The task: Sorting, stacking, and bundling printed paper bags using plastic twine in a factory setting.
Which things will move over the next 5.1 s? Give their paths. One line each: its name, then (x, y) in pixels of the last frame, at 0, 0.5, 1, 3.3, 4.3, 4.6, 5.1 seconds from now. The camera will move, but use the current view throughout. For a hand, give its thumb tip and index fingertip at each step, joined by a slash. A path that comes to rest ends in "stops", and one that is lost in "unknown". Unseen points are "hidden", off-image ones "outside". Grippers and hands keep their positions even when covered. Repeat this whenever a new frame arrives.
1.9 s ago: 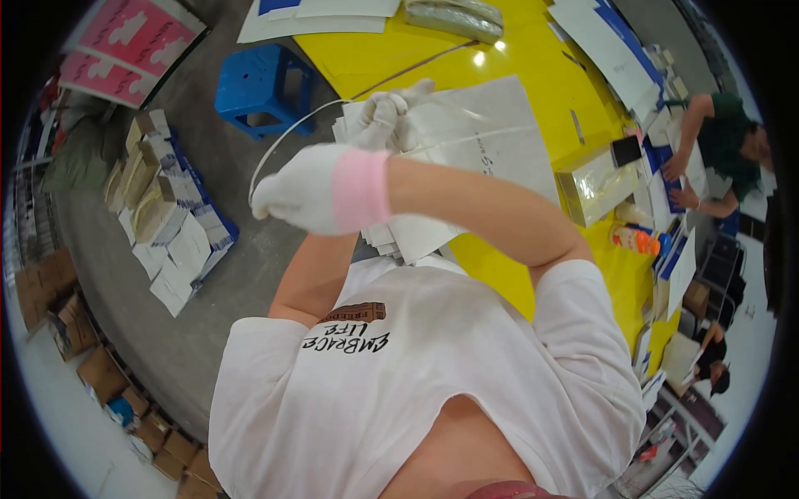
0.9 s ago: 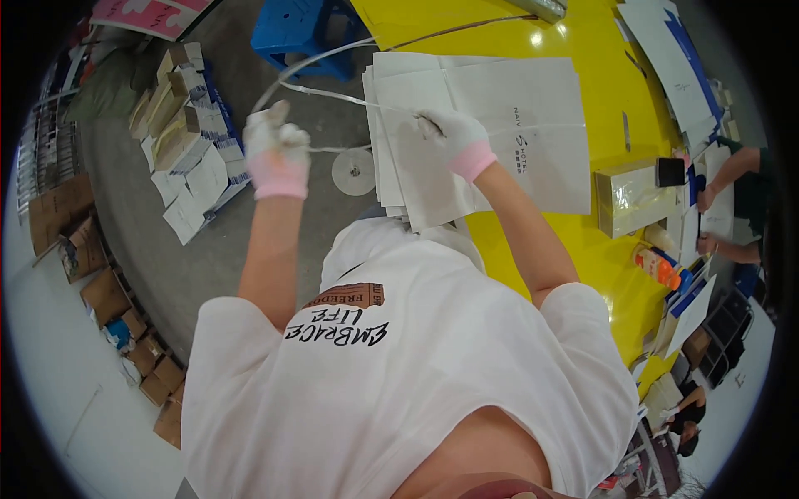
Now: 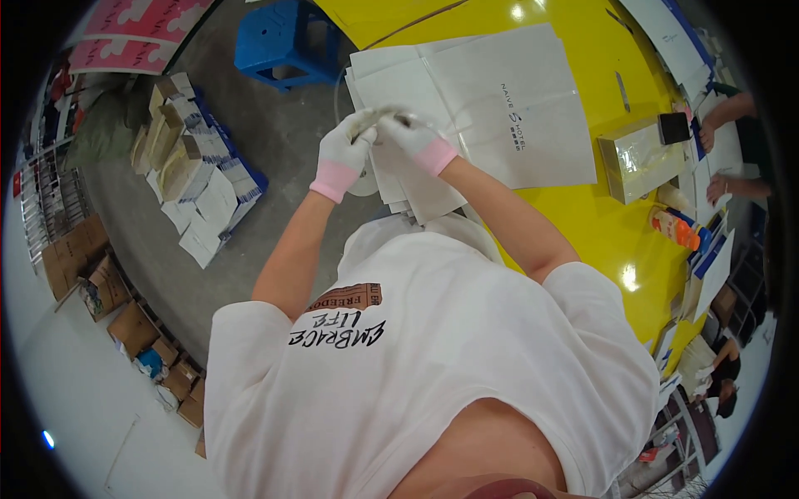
translucent plastic twine: (378, 115) (397, 123) (402, 113) (407, 117) (363, 138) (358, 138) (360, 109)
left hand: (371, 136)/(372, 118) (385, 141)/(385, 132) (386, 143)/(387, 151) (379, 109)/(381, 133) (332, 113)/(336, 131) (333, 113)/(340, 131) (370, 95)/(351, 97)
right hand: (381, 116)/(376, 117) (409, 124)/(419, 107) (421, 87)/(423, 72) unknown

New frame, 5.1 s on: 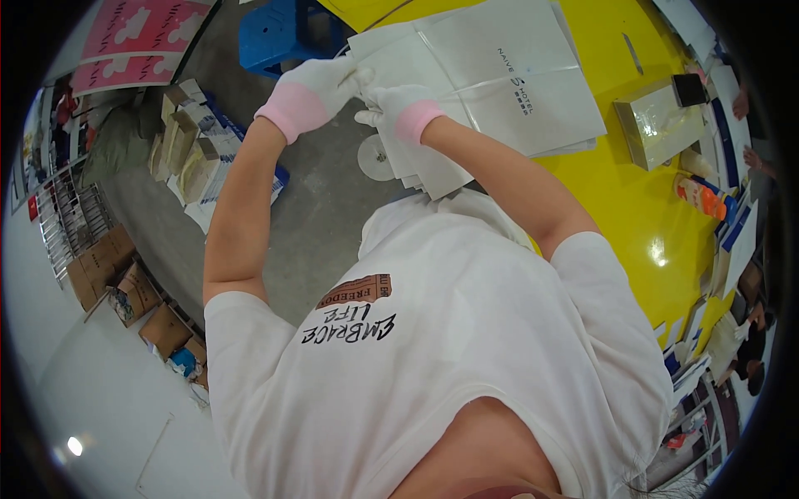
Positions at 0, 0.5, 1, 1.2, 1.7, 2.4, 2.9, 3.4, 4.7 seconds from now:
translucent plastic twine: (362, 90) (329, 98) (373, 98) (385, 102) (403, 79) (404, 69) (398, 76) (391, 77) (387, 97)
left hand: (368, 73)/(351, 78) (195, 25)/(169, 28) (369, 109)/(371, 81) (366, 127)/(370, 120) (382, 88)/(383, 74) (391, 89)/(403, 68) (375, 76)/(373, 55) (379, 77)/(382, 67) (319, 94)/(317, 82)
right hand: (357, 113)/(375, 103) (352, 100)/(380, 112) (359, 96)/(370, 107) (376, 93)/(381, 102) (408, 90)/(400, 82) (412, 83)/(409, 76) (412, 86)/(407, 79) (400, 87)/(399, 77) (444, 122)/(449, 113)

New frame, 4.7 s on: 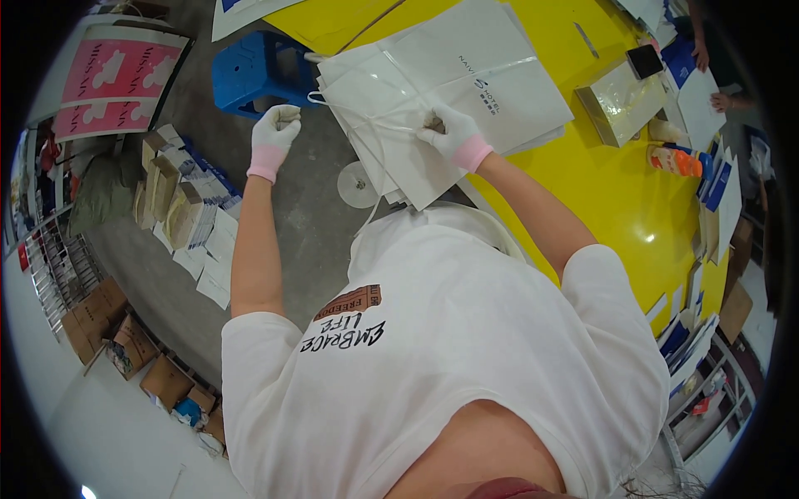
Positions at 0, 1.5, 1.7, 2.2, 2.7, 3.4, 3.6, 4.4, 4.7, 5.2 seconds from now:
stack of white and blue paper bags: (443, 100) (443, 100) (443, 100) (443, 100) (443, 100) (446, 91) (459, 88) (443, 96) (447, 103) (446, 65)
translucent plastic twine: (365, 119) (337, 87) (354, 87) (369, 110) (389, 113) (389, 113) (389, 113) (389, 113) (423, 110) (421, 48)
thin metal blade: (586, 40) (419, 66) (349, 65) outside (618, 42) (579, 33) (564, 61) (566, 41) (567, 30) (567, 30)
left hand: (300, 120)/(297, 108) (288, 46)/(279, 35) (323, 34)/(313, 28) (316, 47)/(310, 44) (143, 168)/(154, 173) (358, 105)/(319, 103) (371, 101)/(334, 92) (317, 107)/(328, 108) (313, 122)/(342, 112) (309, 108)/(303, 85)
right hand: (421, 134)/(425, 125) (480, 72)/(460, 49) (402, 72)/(375, 59) outside (600, 35)/(614, 27) (575, 31)/(579, 25) (588, 47)/(585, 41) (539, 12)/(530, 15) (535, 15)/(508, 24) (590, 118)/(594, 101)

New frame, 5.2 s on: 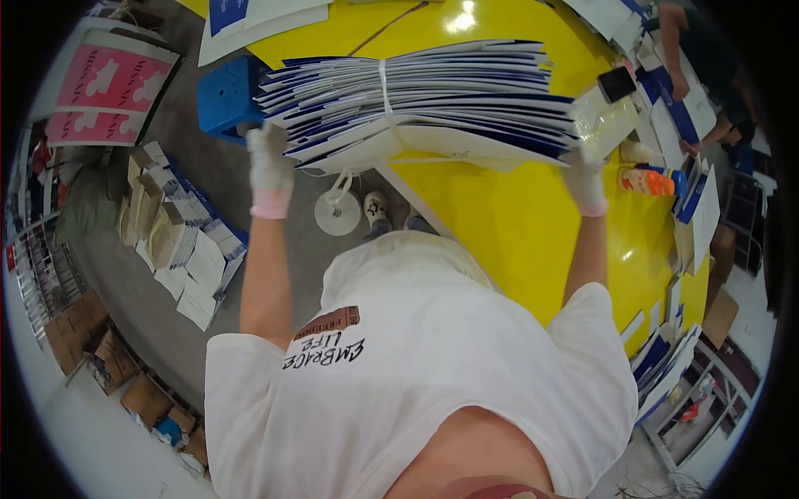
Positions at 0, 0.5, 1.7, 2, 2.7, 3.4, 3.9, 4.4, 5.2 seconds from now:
stack of white and blue paper bags: (412, 102) (420, 110) (425, 139) (426, 141) (432, 129) (438, 131) (436, 122) (439, 119) (455, 120)
translucent plastic twine: (385, 90) (394, 110) (395, 139) (408, 141) (426, 125) (420, 127) (420, 115) (419, 114) (447, 120)
left hand: (282, 144)/(277, 121) (396, 150)/(364, 71) (270, 82)/(310, 64) (287, 93)/(311, 90) (321, 70)/(310, 45) (396, 106)/(363, 49) (286, 110)/(323, 94) (287, 83)/(324, 75) (305, 120)/(307, 91)
right hand: (556, 147)/(562, 130) (481, 152)/(505, 77) (565, 79)/(532, 62) (593, 91)/(549, 83) (529, 102)/(547, 58) (504, 104)/(527, 55) (598, 124)/(563, 111) (578, 102)/(550, 94) (611, 118)/(579, 97)

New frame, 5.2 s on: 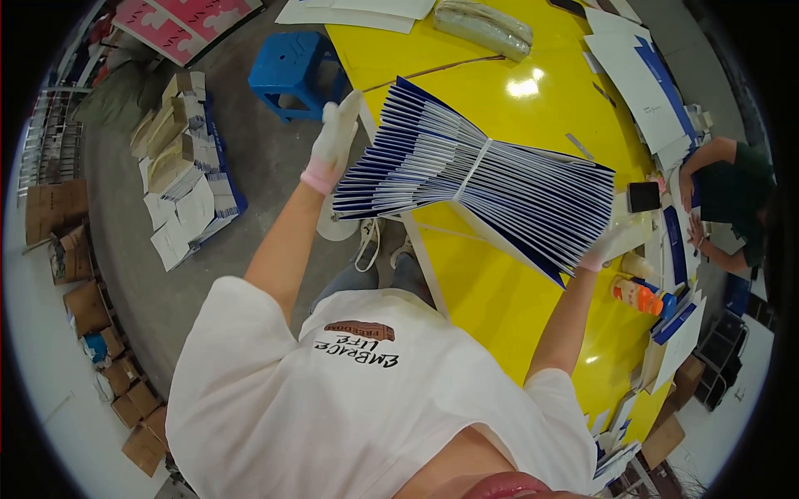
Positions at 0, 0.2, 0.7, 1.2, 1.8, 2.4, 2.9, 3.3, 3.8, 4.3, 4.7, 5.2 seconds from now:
stack of white and blue paper bags: (481, 172) (471, 163) (474, 174) (259, 274) (174, 288) (136, 287) (126, 288) (125, 243) (156, 174) stops
translucent plastic twine: (473, 170) (467, 154) (478, 143) (230, 293) (167, 309) (132, 313) (119, 308) (115, 260) (144, 196) (151, 185) stops
left hand: (345, 116)/(358, 90) (354, 110)/(380, 105) (341, 116)/(360, 110) (187, 283)/(206, 270) (155, 331)/(163, 319) (126, 328)/(132, 319) (112, 304)/(118, 299) (106, 251)/(113, 247) (136, 187)/(147, 189) (140, 188)/(142, 191) (147, 124)/(151, 123) (148, 128)/(151, 128)

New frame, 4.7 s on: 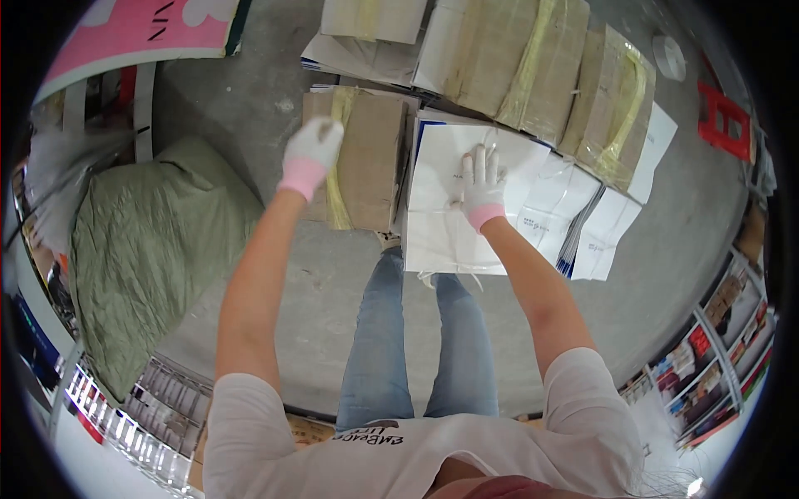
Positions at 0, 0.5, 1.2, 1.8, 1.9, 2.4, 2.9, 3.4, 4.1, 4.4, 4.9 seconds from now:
stack of white and blue paper bags: (468, 197) (441, 190) (456, 214) (471, 263) (470, 270) (355, 35) (375, 18) (371, 5) (366, 31) stops
translucent plastic twine: (452, 218) (441, 217) (459, 232) (466, 298) (459, 308) (353, 102) (364, 47) (358, 97) stops
pale taped cardboard block: (371, 17) (371, 17) outside (257, 34) (234, 55) (168, 118) (146, 131) (211, 0) outside outside outside
left hand: (338, 126)/(330, 127) (364, 126)/(357, 128) outside (232, 31)/(231, 29) (211, 51)/(210, 49) (145, 129)/(148, 127) (128, 149)/(132, 142) (187, 11)/(198, 8) outside outside outside
right hand: (460, 195)/(469, 155) (451, 231)/(473, 212) (462, 225)/(465, 220) (480, 303)/(477, 305) (477, 322)/(476, 319) (337, 44)/(344, 56) (362, 29)/(366, 33) (369, 52)/(396, 31) (361, 291)/(378, 282) (349, 288)/(366, 281) (341, 299)/(358, 294)

